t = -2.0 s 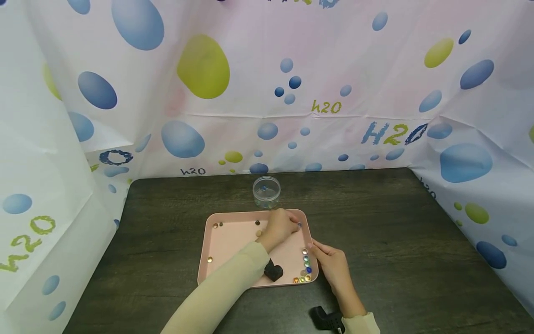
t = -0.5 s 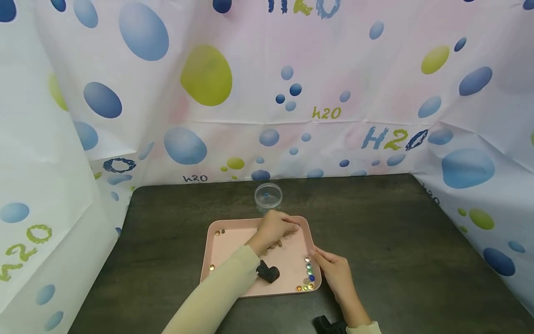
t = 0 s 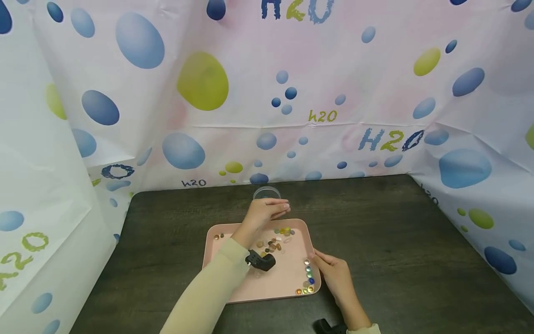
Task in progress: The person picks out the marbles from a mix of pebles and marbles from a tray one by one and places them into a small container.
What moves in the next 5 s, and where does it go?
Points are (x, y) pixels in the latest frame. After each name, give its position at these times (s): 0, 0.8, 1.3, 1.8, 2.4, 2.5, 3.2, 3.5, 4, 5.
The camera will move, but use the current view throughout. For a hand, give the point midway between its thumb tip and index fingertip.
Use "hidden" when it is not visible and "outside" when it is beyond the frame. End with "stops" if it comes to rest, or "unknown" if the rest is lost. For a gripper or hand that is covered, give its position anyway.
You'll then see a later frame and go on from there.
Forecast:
pale clear marble: (288, 207) (267, 192) (267, 192) hidden hidden hidden hidden hidden hidden hidden
yellowish glass marble: (287, 229) (287, 229) (287, 229) (287, 229) (287, 229) (287, 229) (287, 229) (287, 229) (293, 228) (300, 231)
left hand: (288, 205) (267, 188) (267, 189) (268, 192) (270, 194) (273, 196) (288, 223) (289, 228) (292, 228) (302, 231)

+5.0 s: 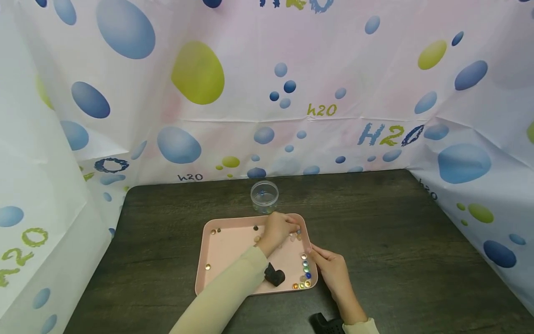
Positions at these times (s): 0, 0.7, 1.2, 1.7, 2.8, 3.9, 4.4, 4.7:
yellowish glass marble: (298, 227) (295, 215) (279, 195) (265, 187) (261, 198) hidden hidden hidden
left hand: (300, 227) (295, 213) (279, 193) (265, 184) (262, 187) (288, 226) (296, 245) (301, 255)

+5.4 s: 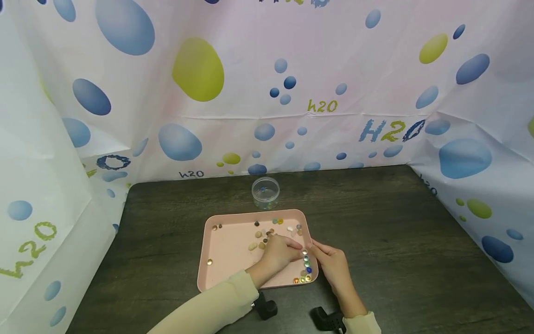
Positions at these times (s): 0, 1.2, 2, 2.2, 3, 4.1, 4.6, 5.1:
silvery clear marble: (305, 253) (305, 244) (279, 194) (273, 188) (266, 177) (262, 184) hidden hidden
left hand: (303, 253) (302, 243) (278, 192) (272, 184) (265, 175) (262, 182) (267, 189) (291, 225)

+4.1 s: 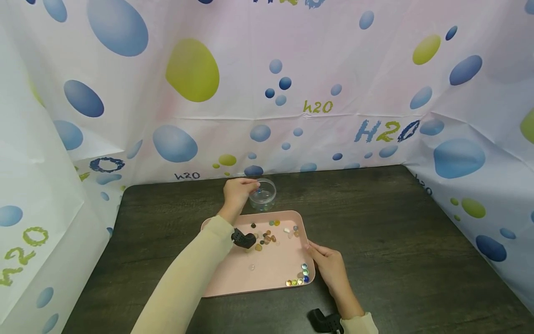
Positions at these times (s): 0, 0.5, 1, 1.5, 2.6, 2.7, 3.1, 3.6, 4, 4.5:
teal glass marble: (305, 266) (305, 266) (305, 266) (305, 266) (305, 267) (305, 267) (306, 268) (305, 267) (300, 249) (285, 208)
left hand: (259, 183) (263, 191) (287, 226) (301, 256) (306, 268) (306, 269) (307, 269) (306, 269) (301, 250) (284, 209)

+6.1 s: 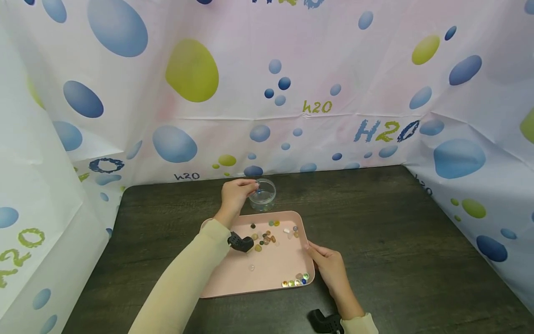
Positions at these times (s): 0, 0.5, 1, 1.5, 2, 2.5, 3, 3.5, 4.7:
green glass marble: (305, 276) (305, 276) (305, 276) (305, 276) (305, 276) (305, 276) (305, 276) (298, 245) (297, 241)
left hand: (257, 183) (256, 186) (261, 191) (271, 212) (283, 236) (292, 268) (300, 277) (305, 276) (308, 278)

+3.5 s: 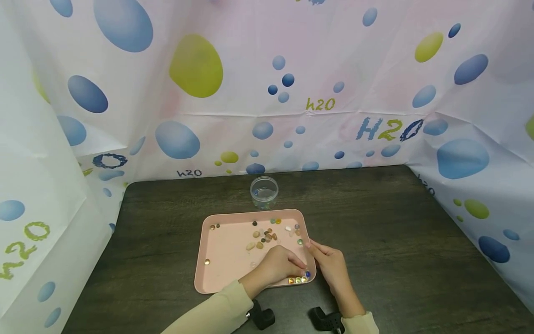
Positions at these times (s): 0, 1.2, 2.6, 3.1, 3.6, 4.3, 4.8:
dark blue marble: (308, 274) (310, 272) (268, 185) (262, 174) (262, 180) hidden hidden
left hand: (307, 273) (311, 275) (265, 185) (261, 175) (262, 180) (263, 184) (269, 197)

